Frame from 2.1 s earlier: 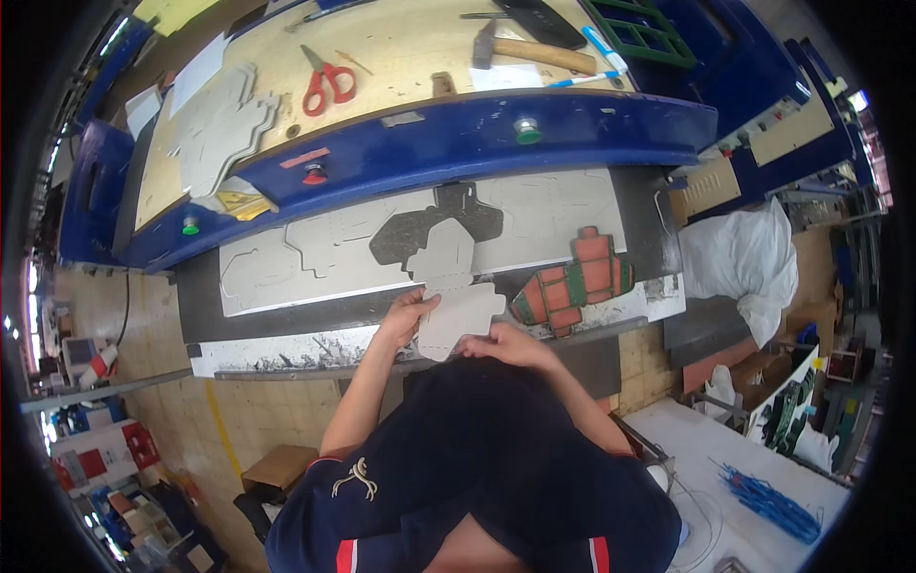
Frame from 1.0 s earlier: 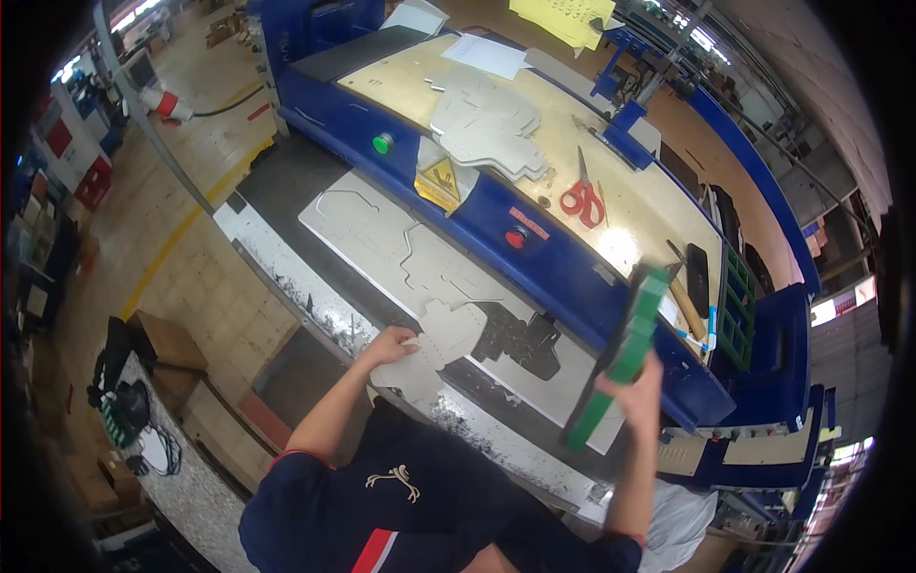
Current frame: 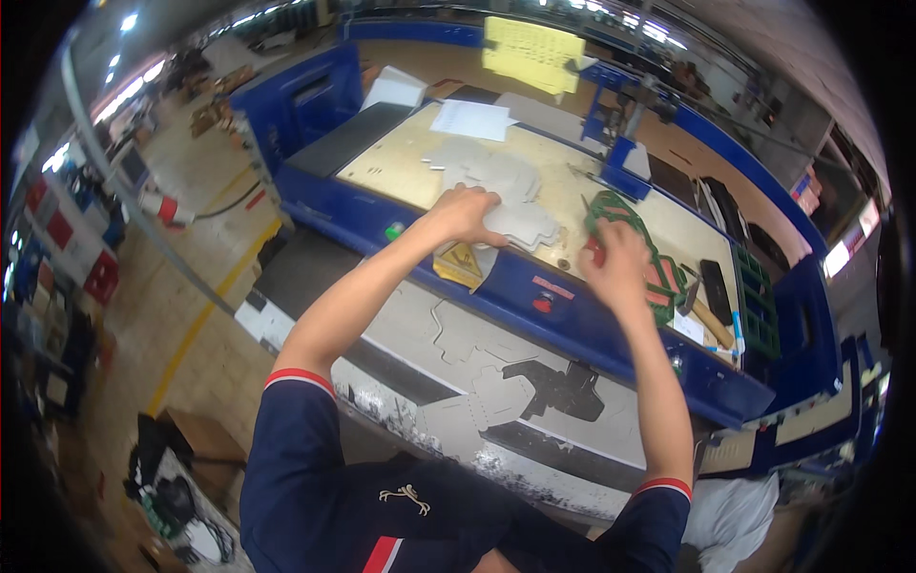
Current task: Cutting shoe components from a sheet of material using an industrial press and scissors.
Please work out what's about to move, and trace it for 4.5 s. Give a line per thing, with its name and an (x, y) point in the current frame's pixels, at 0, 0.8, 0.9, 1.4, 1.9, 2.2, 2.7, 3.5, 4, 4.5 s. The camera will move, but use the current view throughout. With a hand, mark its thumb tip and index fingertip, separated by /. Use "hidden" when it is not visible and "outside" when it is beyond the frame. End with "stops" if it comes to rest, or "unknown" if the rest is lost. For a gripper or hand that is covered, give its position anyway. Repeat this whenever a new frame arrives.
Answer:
stack of grey cut-out pieces: (494, 193) (506, 161) (506, 171) (500, 192) (501, 169) (504, 164) (493, 188) stops
left hand: (499, 236)/(495, 197) (490, 190)/(495, 155) (491, 199)/(498, 162) (465, 251)/(493, 201) (473, 186)/(489, 157) (474, 183)/(489, 157) (444, 232)/(475, 207) (447, 205)/(470, 193) (454, 217)/(477, 187) (445, 206)/(462, 189)
right hand: (590, 256)/(608, 222) (576, 259)/(580, 259) (577, 258)/(581, 259) (579, 258)/(582, 259) (569, 260)/(576, 250) (512, 261)/(522, 227) (517, 255)/(533, 234) (522, 258)/(526, 228) (523, 259)/(535, 222) (528, 250)/(541, 221)

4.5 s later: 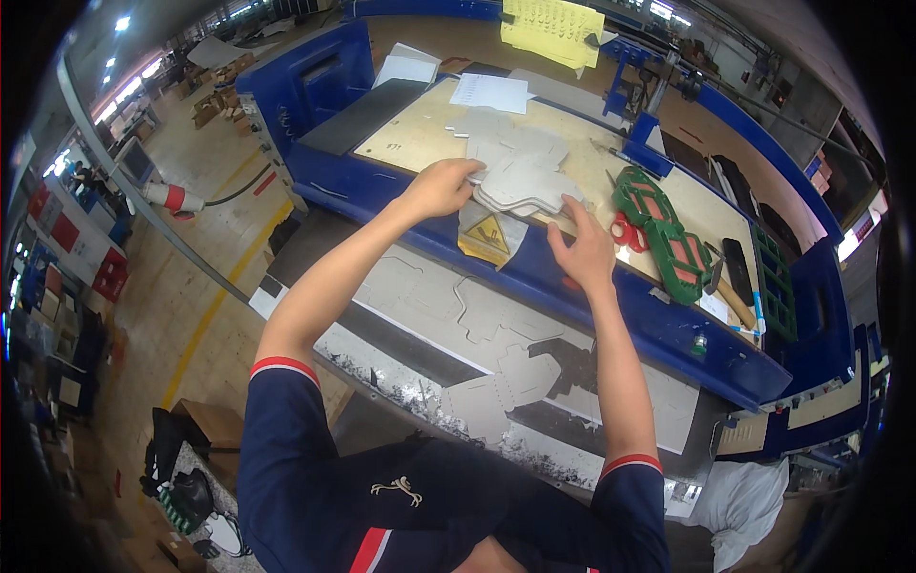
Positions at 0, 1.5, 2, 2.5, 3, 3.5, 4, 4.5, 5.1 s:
left hand: (468, 183)/(485, 165) (483, 166)/(481, 139) (487, 162)/(486, 140) (492, 170)/(486, 141) (496, 180)/(494, 149) (439, 194)/(444, 193) (434, 321)/(424, 293) (480, 336)/(474, 306) (512, 389)/(517, 361)
right hand: (556, 226)/(568, 197) (568, 220)/(581, 185) (571, 220)/(582, 186) (572, 221)/(581, 190) (572, 218)/(580, 189) (586, 213)/(592, 199) (576, 214)/(577, 205) (530, 414)/(526, 410) (579, 427)/(581, 419)

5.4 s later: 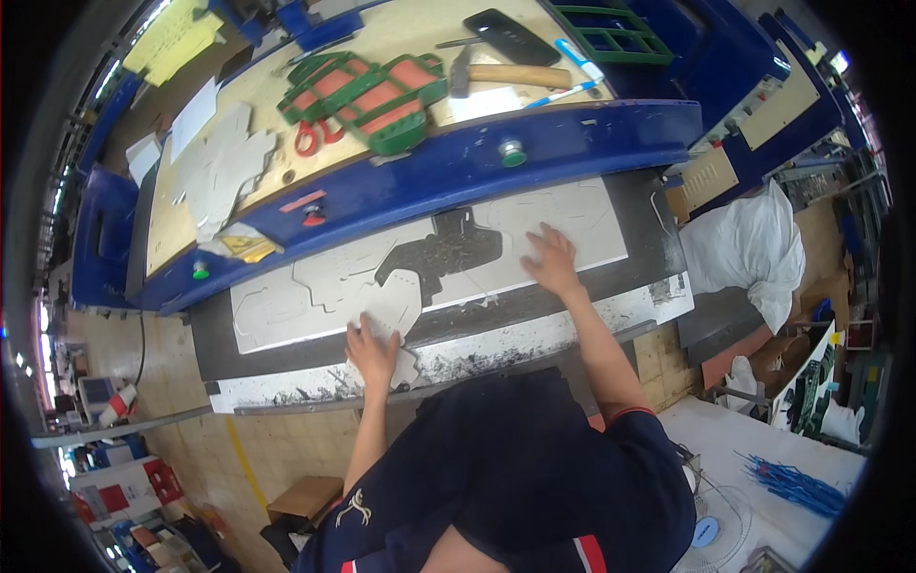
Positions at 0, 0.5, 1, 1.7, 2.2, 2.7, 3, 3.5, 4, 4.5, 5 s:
grey perforated cut-out piece: (544, 229) (544, 229) (547, 209) (552, 214) (551, 217) (548, 214) (541, 217) (546, 217) (539, 222) (549, 223) (549, 223)
left hand: (395, 332)/(366, 311) (513, 267)/(510, 244) (575, 235)/(551, 185) (575, 235)/(554, 178) (518, 258)/(494, 236) (520, 256)/(491, 232) (513, 240)/(492, 236) (517, 240)/(502, 239) (511, 245)/(497, 239) (507, 291)/(513, 285) (523, 280)/(521, 282)
right hand: (534, 251)/(543, 225) (598, 193)/(603, 200) (604, 182)/(590, 186) (606, 207)/(610, 207) (598, 209)/(593, 208) (592, 209)/(593, 208) (592, 209)/(589, 207) (593, 240)/(596, 231) (560, 211)/(564, 190) (607, 221)/(614, 225) (610, 239)/(611, 242)

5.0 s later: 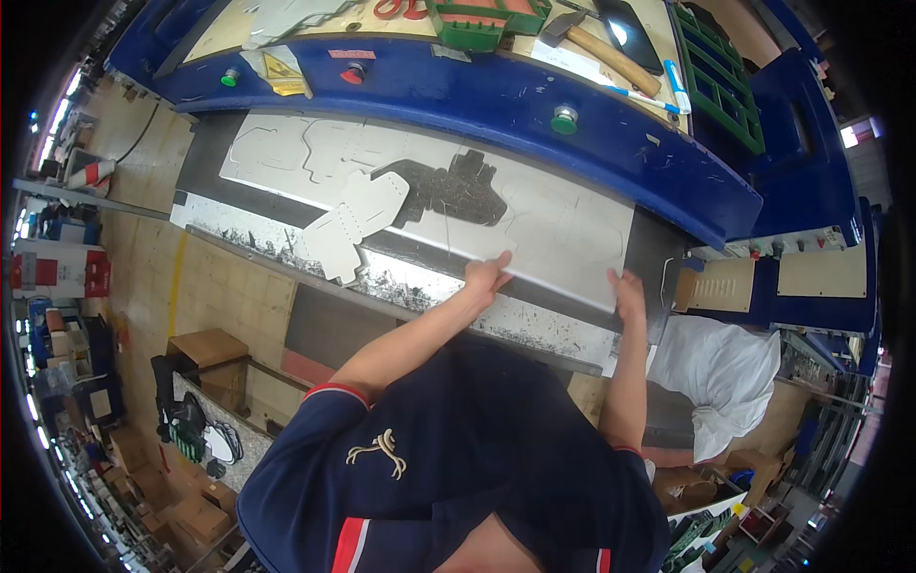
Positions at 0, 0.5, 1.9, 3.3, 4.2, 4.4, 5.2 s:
left hand: (508, 253)/(506, 254) (513, 268)/(514, 268) (516, 280)/(517, 273) (522, 217)/(521, 200) (524, 227)/(527, 209) (530, 242)/(534, 208) (484, 285)/(495, 277)
right hand: (609, 271)/(608, 275) (542, 233)/(555, 199) (541, 224)/(557, 213) (597, 274)/(613, 266) (562, 247)/(574, 223) (556, 247)/(576, 221) (564, 320)/(576, 299)

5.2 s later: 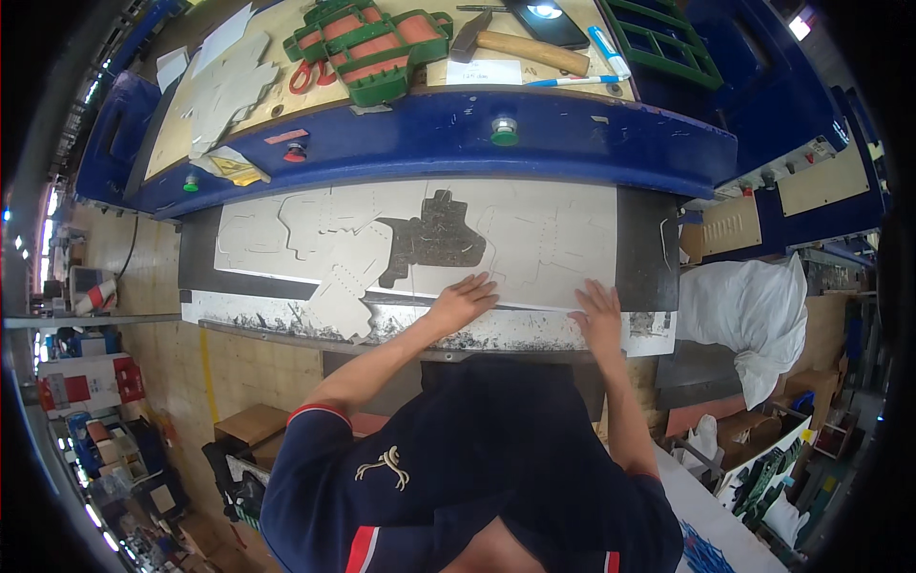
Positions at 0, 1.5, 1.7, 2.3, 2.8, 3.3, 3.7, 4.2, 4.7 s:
green cutting die with red foam pads: (368, 46) (382, 36) (342, 48) (533, 276) (562, 221) stops
left hand: (487, 305)/(495, 294) (415, 330)/(417, 332) (405, 313)/(404, 322) (447, 314)/(446, 324) (511, 274)/(491, 236) (500, 222)/(498, 192) (510, 254)/(493, 196) stops
right hand: (574, 314)/(579, 290) (343, 43)/(385, 7) (314, 42)/outside (528, 300)/(534, 247) (558, 223)/(586, 222) (615, 248)/(629, 229) stops

